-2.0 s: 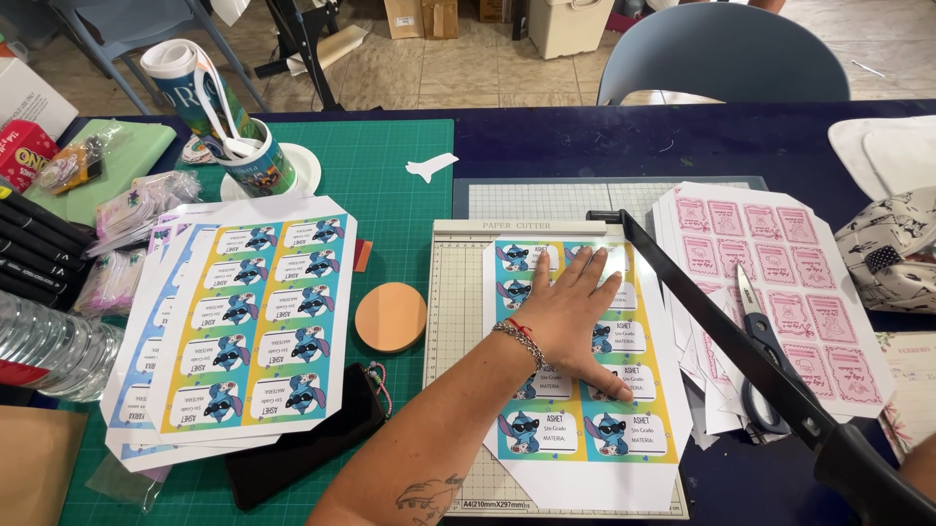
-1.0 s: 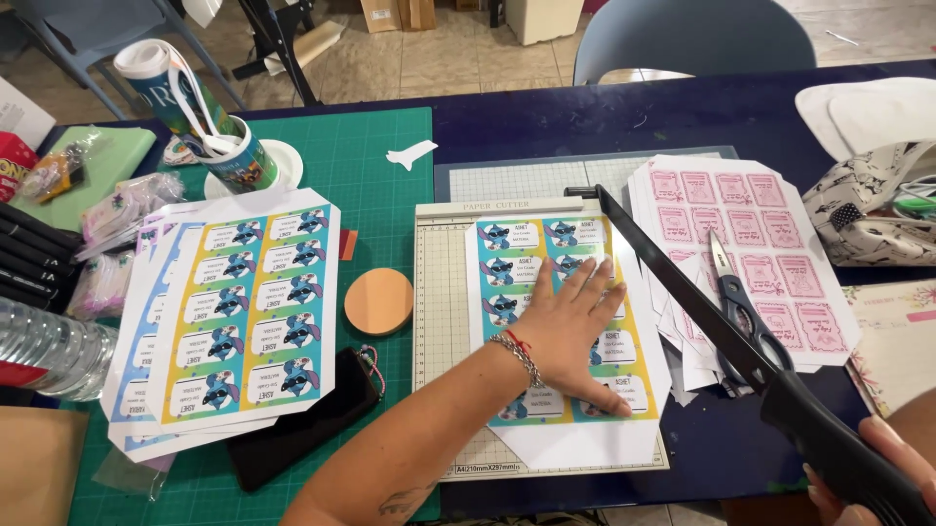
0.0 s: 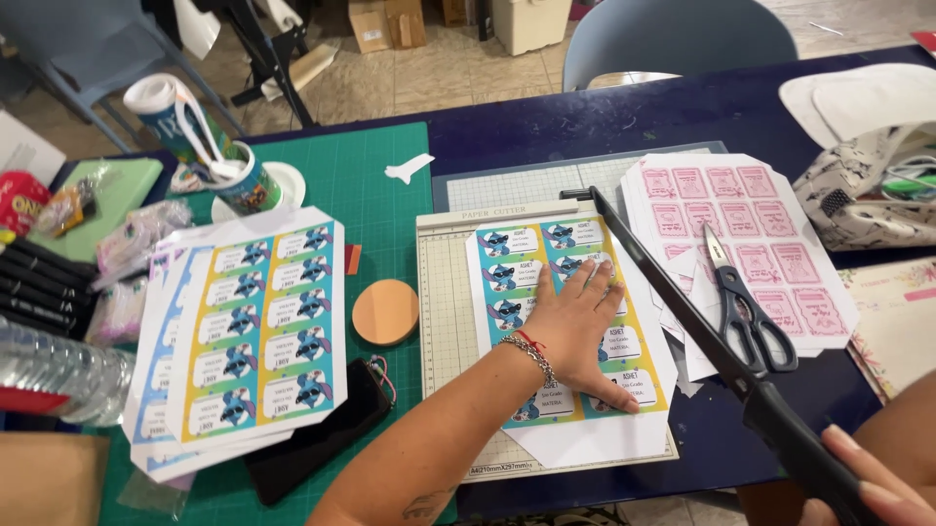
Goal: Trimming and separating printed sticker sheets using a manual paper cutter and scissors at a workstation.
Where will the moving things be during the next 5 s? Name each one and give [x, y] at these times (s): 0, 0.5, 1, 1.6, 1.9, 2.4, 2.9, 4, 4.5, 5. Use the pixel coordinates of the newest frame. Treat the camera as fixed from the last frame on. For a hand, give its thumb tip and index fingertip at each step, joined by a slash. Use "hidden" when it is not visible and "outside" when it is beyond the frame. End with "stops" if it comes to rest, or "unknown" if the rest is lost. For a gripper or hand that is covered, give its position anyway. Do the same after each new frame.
blue and yellow Stitch sticker sheet: [567, 339] [567, 334] [563, 336] [565, 336] [568, 340] [546, 365] [542, 348] [539, 330] stops
black paper cutter blade arm: [722, 355] [703, 382] [684, 381] [666, 375] [673, 377] [727, 363] [706, 361] [691, 355] stops
left hand: [637, 413]/[622, 284] [637, 417]/[618, 280] [635, 416]/[618, 281] [637, 418]/[621, 285] [637, 422]/[621, 286] [600, 382]/[512, 311] [652, 398]/[625, 309] [642, 373]/[615, 287] stops
right hand: outside/[877, 475] [778, 510]/[791, 469] [738, 486]/[725, 500] [721, 519]/[725, 476] [740, 525]/[745, 482] [811, 469]/[872, 448] [789, 490]/[827, 465] [764, 512]/[792, 462] [759, 509]/[786, 468] [759, 507]/[785, 469]

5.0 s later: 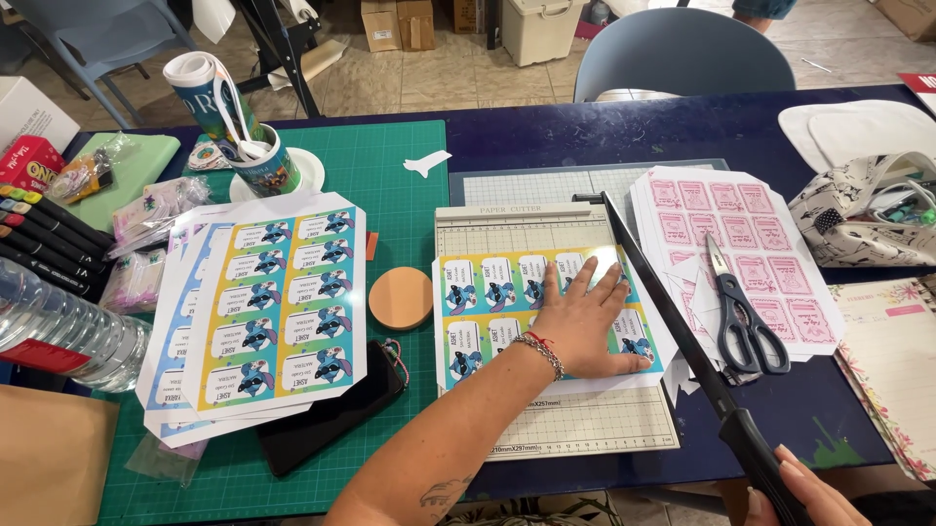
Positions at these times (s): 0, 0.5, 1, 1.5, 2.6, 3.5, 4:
black paper cutter blade arm: [695, 351] [693, 350] [693, 353] [697, 359] [696, 364] [676, 365] [698, 359]
right hand: [756, 491]/[781, 456] [755, 492]/[782, 458] [756, 496]/[784, 460] [762, 508]/[795, 473] outside/[798, 493] [726, 516]/[743, 492] [764, 499]/[797, 476]

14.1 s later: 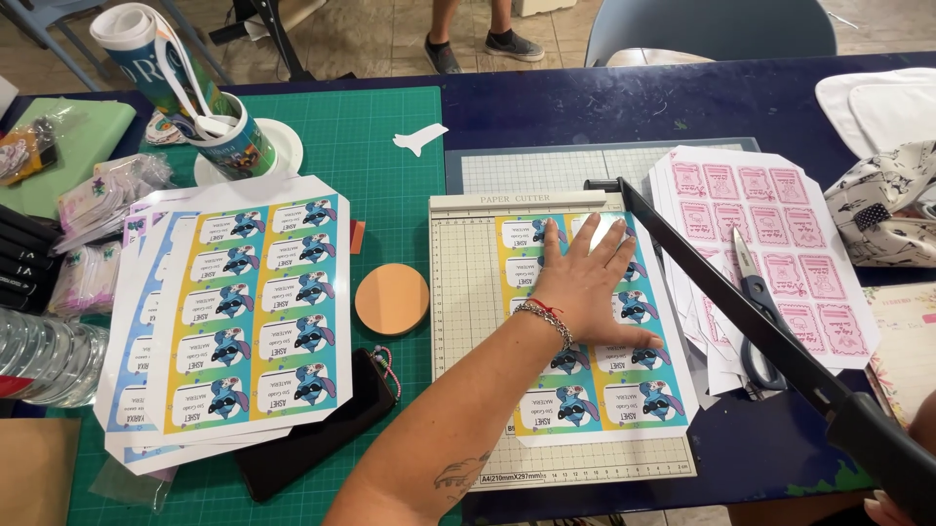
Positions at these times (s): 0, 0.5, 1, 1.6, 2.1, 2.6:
black paper cutter blade arm: hidden hidden [714, 369] [703, 377] [690, 385] [689, 388]
left hand: [659, 342]/[632, 244] [661, 343]/[630, 241] [664, 358]/[629, 240] stops

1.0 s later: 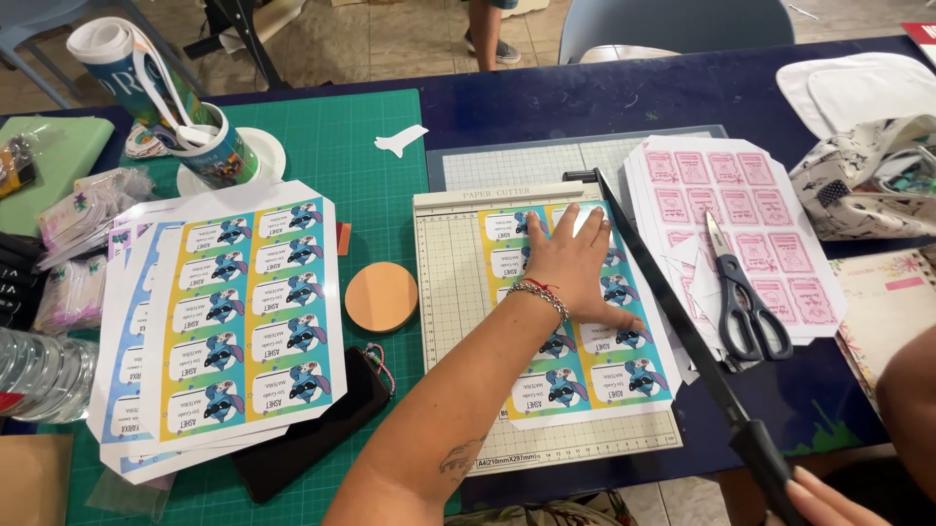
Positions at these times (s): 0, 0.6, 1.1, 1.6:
black paper cutter blade arm: [695, 342] [683, 347] [672, 356] [671, 358]
right hand: outside/[775, 476] [737, 490]/[749, 442] [712, 502]/[729, 444] [712, 500]/[727, 456]

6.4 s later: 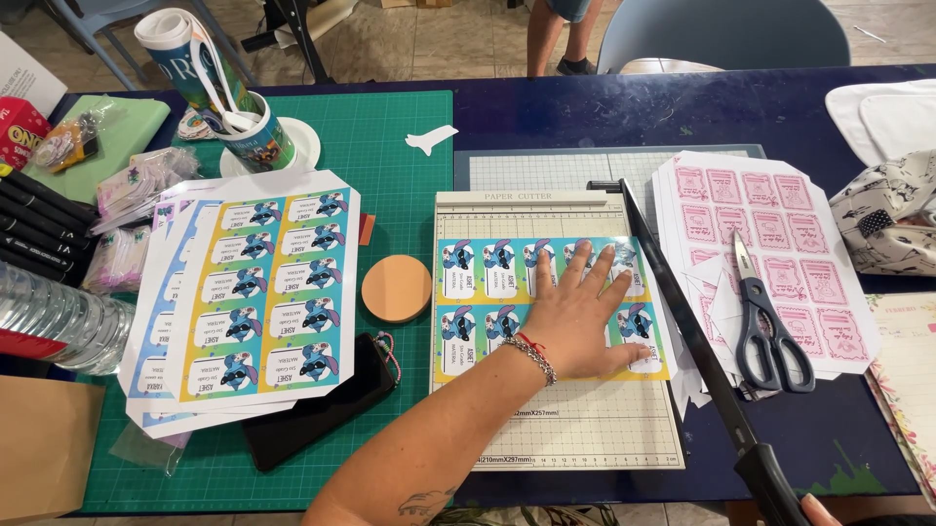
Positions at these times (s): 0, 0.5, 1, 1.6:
left hand: [648, 349]/[627, 279] [647, 353]/[630, 270] [648, 360]/[630, 272] [653, 368]/[635, 272]

